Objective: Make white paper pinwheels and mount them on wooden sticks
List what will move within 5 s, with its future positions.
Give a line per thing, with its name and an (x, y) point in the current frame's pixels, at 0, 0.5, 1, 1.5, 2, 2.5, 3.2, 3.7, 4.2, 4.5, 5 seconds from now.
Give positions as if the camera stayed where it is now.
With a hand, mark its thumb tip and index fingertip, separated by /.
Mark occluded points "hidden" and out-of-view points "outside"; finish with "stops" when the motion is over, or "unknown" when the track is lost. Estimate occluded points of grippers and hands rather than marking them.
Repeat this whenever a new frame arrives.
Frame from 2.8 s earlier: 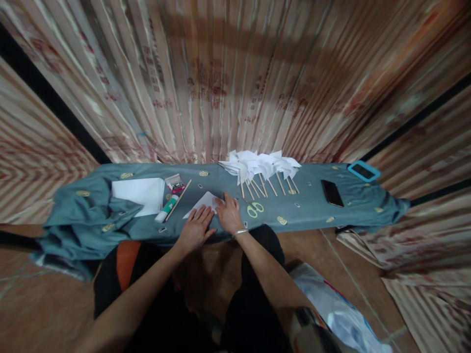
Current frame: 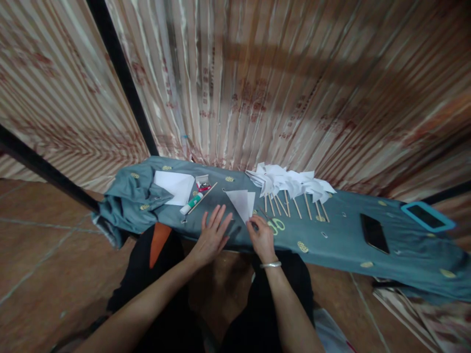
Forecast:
white square paper sheet: (243, 203) (237, 209) (235, 221) (233, 227) (234, 220) stops
left hand: (225, 233)/(232, 215) (227, 222)/(234, 220) (228, 234)/(231, 236) (218, 237)/(226, 234) (221, 232)/(225, 230) (220, 224)/(222, 212) (223, 228)/(226, 210) (219, 219)/(220, 207) (219, 219)/(219, 206) (219, 220)/(221, 210) (219, 219)/(221, 211)
right hand: (249, 221)/(246, 220) (245, 230)/(236, 225) (253, 229)/(242, 217) (252, 237)/(242, 230) (246, 235)/(240, 233) (246, 224)/(245, 221) (246, 219)/(247, 214) stops

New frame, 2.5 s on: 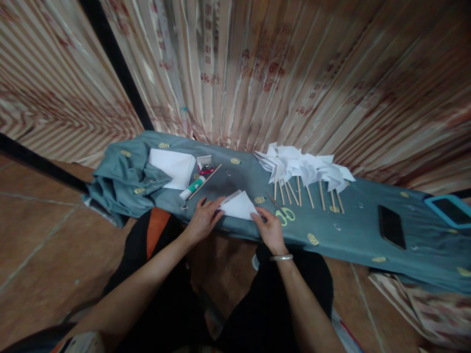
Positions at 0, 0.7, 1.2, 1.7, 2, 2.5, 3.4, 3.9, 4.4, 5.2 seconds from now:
left hand: (223, 211)/(226, 199) (226, 216)/(230, 197) (222, 206)/(223, 193) (222, 206)/(222, 192) (222, 207)/(224, 196) (222, 206)/(225, 197) (241, 228)/(244, 210) (241, 229)/(244, 211) stops
right hand: (252, 213)/(251, 209) (252, 207)/(252, 202) (253, 205)/(254, 200) (252, 204)/(254, 200) (252, 204)/(254, 199) (252, 204)/(254, 201) (251, 204)/(254, 200) (252, 203)/(254, 201) (252, 204)/(254, 200) (246, 210)/(256, 198)

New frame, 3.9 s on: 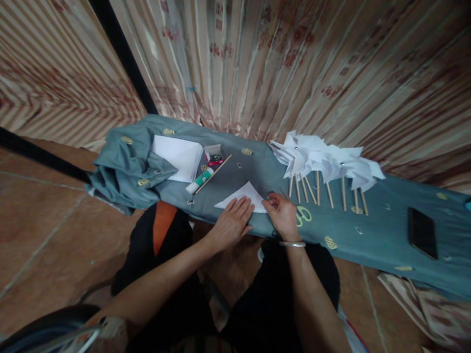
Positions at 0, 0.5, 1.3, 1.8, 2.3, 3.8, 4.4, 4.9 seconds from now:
white square paper sheet: (247, 195) (246, 195) (247, 196) (249, 197) (248, 200) (246, 200) (248, 199) (264, 184)
left hand: (251, 227)/(254, 208) (250, 228)/(254, 208) (248, 229)/(252, 208) (247, 229)/(252, 208) (229, 231)/(240, 209) (211, 235)/(223, 212) (210, 237)/(222, 215) (229, 228)/(223, 196)
right hand: (264, 199)/(266, 196) (264, 200)/(265, 195) (257, 207)/(268, 194) (271, 209)/(274, 196) (275, 211)/(274, 199) (270, 209)/(271, 201) (277, 208)/(282, 198) (292, 203)/(295, 195)

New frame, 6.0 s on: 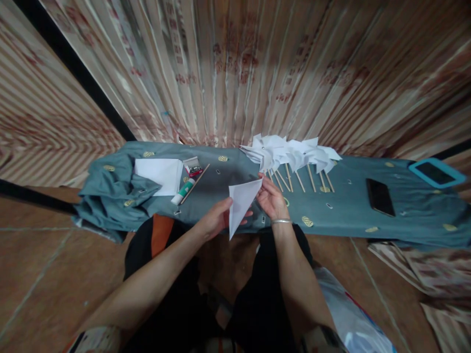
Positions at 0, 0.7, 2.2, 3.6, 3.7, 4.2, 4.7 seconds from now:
white square paper sheet: (242, 201) (238, 200) (218, 177) (213, 166) stops
scissors with light green handles: (286, 201) (286, 201) (273, 201) (219, 215) stops
left hand: (234, 197)/(246, 199) (244, 214)/(241, 210) (215, 187)/(211, 183) (215, 178)/(210, 172) (215, 178)/(210, 171) (217, 179)/(212, 173) (217, 179)/(213, 175)
right hand: (260, 181)/(260, 174) (264, 176)/(260, 176) (276, 206)/(273, 198) (218, 218)/(215, 215) stops

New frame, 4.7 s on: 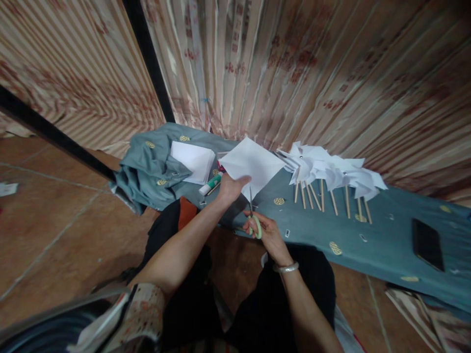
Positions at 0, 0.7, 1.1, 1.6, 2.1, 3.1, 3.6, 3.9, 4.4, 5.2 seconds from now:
white square paper sheet: (251, 166) (250, 165) (253, 169) (253, 169) (256, 170) (258, 174) (260, 176) stops
scissors with light green handles: (253, 218) (253, 217) (255, 215) (256, 215) (258, 213) (259, 211) stops
left hand: (250, 178)/(246, 173) (250, 178)/(246, 173) (252, 180)/(249, 175) (252, 180)/(249, 176) (251, 184)/(250, 180) (254, 188)/(253, 185) (254, 190)/(254, 189) stops
right hand: (247, 219)/(241, 214) (245, 221)/(242, 216) (248, 218)/(243, 214) (247, 219)/(244, 214) (249, 218)/(245, 213) (249, 215)/(247, 213) (251, 214)/(249, 215) (251, 214)/(249, 216) stops

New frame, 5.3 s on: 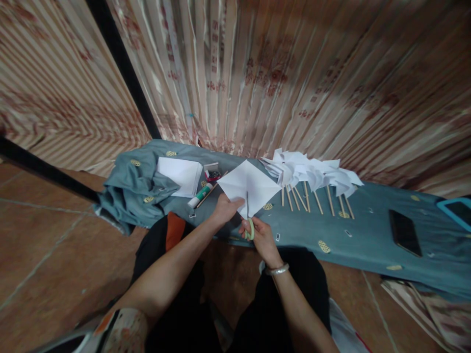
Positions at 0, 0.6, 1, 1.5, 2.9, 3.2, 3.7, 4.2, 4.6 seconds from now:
white square paper sheet: (249, 186) (248, 187) (244, 183) (238, 180) hidden (269, 190) (240, 178) (235, 175) (237, 176)
scissors with light green handles: (249, 219) (249, 219) (247, 221) (279, 228) hidden (287, 212) (264, 213) (249, 225) (249, 223)
left hand: (244, 201)/(242, 201) (243, 202)/(243, 202) (240, 198)/(239, 196) (233, 195)/(232, 189) (240, 186)/(250, 195) (259, 207)/(256, 209) (246, 196)/(241, 190) (238, 189)/(236, 179) (239, 191)/(236, 179)
right hand: (240, 221)/(242, 228) (240, 222)/(241, 228) (240, 225)/(238, 228) (278, 227)/(267, 224) unknown

